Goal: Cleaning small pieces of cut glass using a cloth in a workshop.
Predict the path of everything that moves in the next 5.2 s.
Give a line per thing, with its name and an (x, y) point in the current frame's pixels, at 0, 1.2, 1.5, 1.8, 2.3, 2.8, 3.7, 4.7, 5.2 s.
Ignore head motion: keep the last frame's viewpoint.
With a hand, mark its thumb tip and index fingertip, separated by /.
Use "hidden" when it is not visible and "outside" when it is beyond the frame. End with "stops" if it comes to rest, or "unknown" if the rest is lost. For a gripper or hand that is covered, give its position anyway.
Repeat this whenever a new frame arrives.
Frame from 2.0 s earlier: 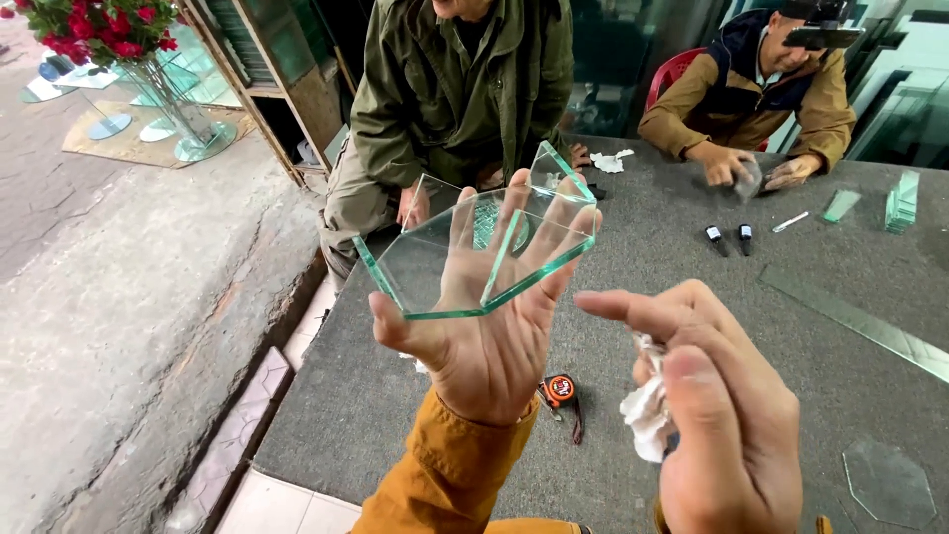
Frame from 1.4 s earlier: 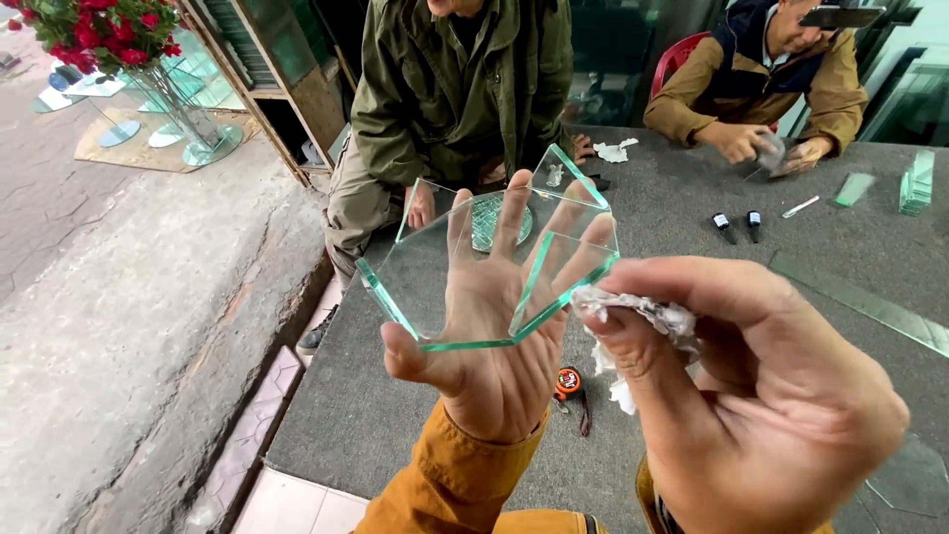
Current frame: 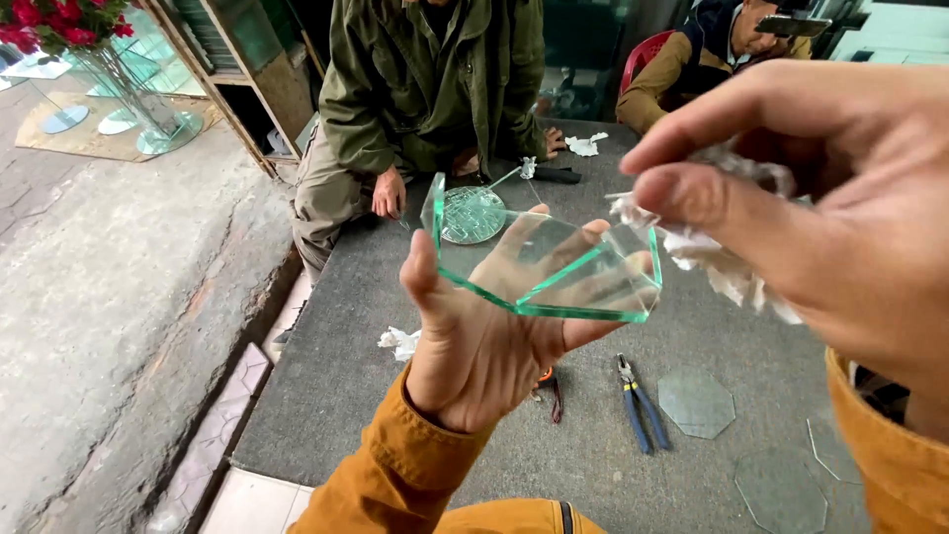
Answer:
octagonal glass plate with attached glass fins: (541, 264) (560, 282) (562, 279) (561, 284) (562, 282) (545, 275) (551, 282) (560, 285) (563, 284)
crumpled white tissue: (715, 230) (619, 259) (604, 224) (621, 246) (660, 149) (671, 192) (614, 285) (680, 230) (627, 255)
left hand: (420, 233)/(555, 202) (480, 226)/(636, 236) (470, 220)/(620, 214) (469, 218)/(628, 214) (466, 226)/(600, 230) (446, 233)/(553, 236) (455, 238)/(597, 223) (466, 246)/(566, 226) (472, 248)/(572, 232)
right hand: (772, 193)/(753, 224) (572, 274)/(502, 192) (560, 258)/(540, 180) (565, 296)/(534, 225) (565, 220)/(616, 138) (566, 234)/(613, 245) (547, 261)/(574, 265) (597, 298)/(611, 292) (590, 293)/(586, 304)

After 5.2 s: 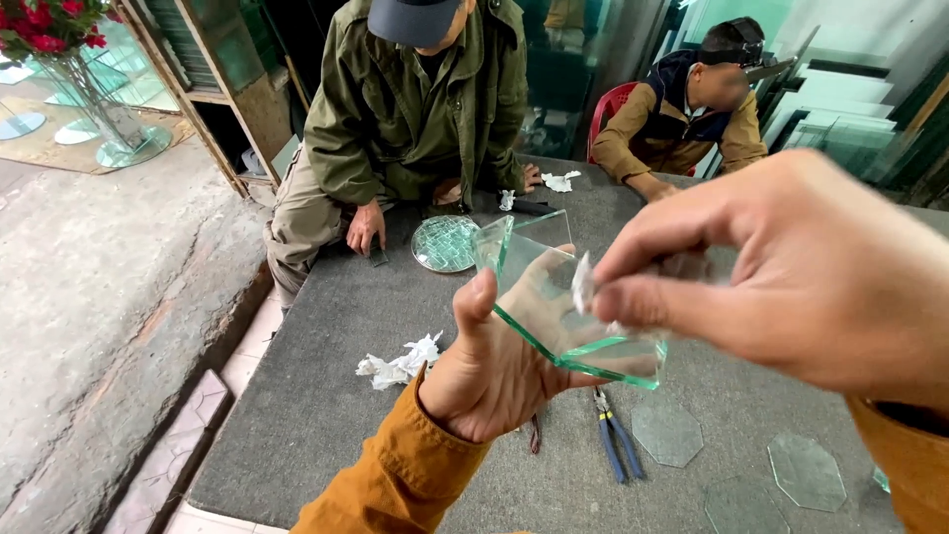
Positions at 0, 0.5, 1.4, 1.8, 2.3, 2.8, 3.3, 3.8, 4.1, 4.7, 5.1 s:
octagonal glass plate with attached glass fins: (568, 307) (553, 324) (640, 409) (631, 409) (632, 400) (645, 410) (626, 388) (628, 393) (598, 372) (599, 393) (590, 401)
crumpled white tissue: (630, 282) (685, 364) (768, 326) (715, 423) (708, 420) (720, 419) (708, 460) (692, 428) (680, 463) (737, 424) (727, 380)
left hand: (488, 271)/(573, 260) (503, 393)/(541, 222) (649, 521)/(616, 328) (650, 474)/(621, 354) (647, 467)/(628, 356) (652, 478)/(641, 360) (631, 476)/(602, 318) (635, 473)/(606, 325) (612, 453)/(569, 299) (623, 475)/(566, 317) (605, 509)/(560, 318)
right hand: (599, 315)/(592, 326) (637, 393)/(647, 402) (692, 326)/(700, 332) (669, 340)/(653, 391) (671, 371)/(639, 396) (673, 352)/(642, 395) (685, 413)/(658, 472) (662, 366)/(632, 376) (656, 419)/(643, 460) (722, 329)/(719, 376) (762, 360)/(679, 329)

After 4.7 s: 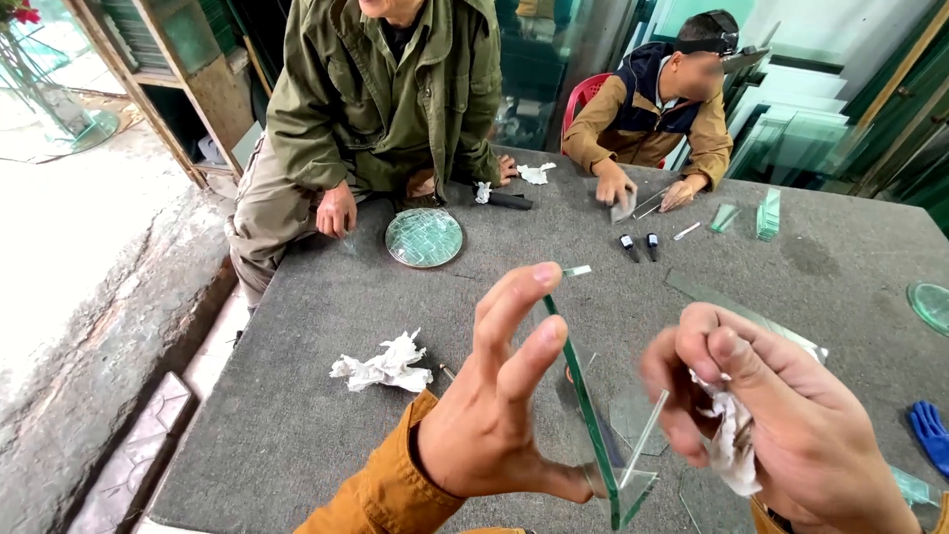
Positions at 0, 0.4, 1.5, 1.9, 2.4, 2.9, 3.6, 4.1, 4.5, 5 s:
octagonal glass plate with attached glass fins: (590, 408) (580, 416) (593, 425) (596, 422) (595, 419) (586, 418) (557, 416) (562, 421) (587, 431) (591, 429)
crumpled white tissue: (727, 430) (717, 386) (616, 412) (615, 410) (619, 411) (609, 411) (699, 397) (680, 416) (619, 426) (629, 394)
left hand: (615, 492)/(557, 330) (596, 530)/(549, 330) (623, 523)/(562, 341) (618, 522)/(570, 347) (622, 517)/(571, 337) outside/(560, 333) outside/(528, 318) outside/(532, 325) outside/(561, 347) outside/(569, 361)
right hand: (711, 333)/(707, 380) (754, 365)/(666, 332) (615, 408)/(623, 385) (602, 394)/(593, 383) (611, 403)/(601, 376) (605, 411)/(609, 398) (692, 373)/(643, 396) (707, 388)/(636, 403) (619, 449)/(626, 409) (611, 403)/(619, 383)

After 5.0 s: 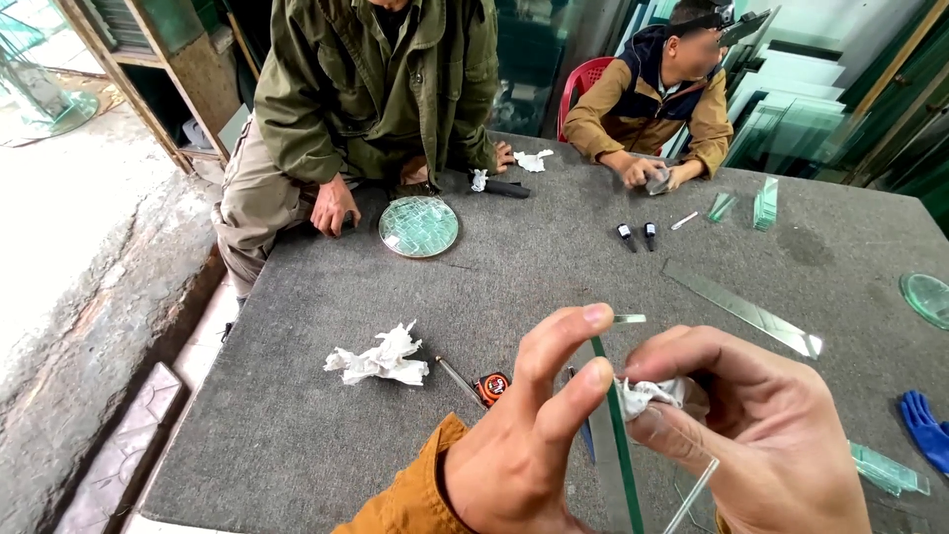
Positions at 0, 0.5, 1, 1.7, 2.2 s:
octagonal glass plate with attached glass fins: (623, 442) (622, 436) (607, 422) (618, 415) (614, 409)
crumpled white tissue: (649, 396) (644, 400) (638, 458) (636, 402) (632, 368)
left hand: outside/(601, 370) outside/(602, 360) (626, 529)/(581, 331) (625, 525)/(591, 319) (616, 515)/(587, 319)
right hand: (631, 406)/(638, 384) (633, 414)/(648, 394) (629, 473)/(653, 457) (631, 422)/(634, 394) (632, 390)/(628, 366)

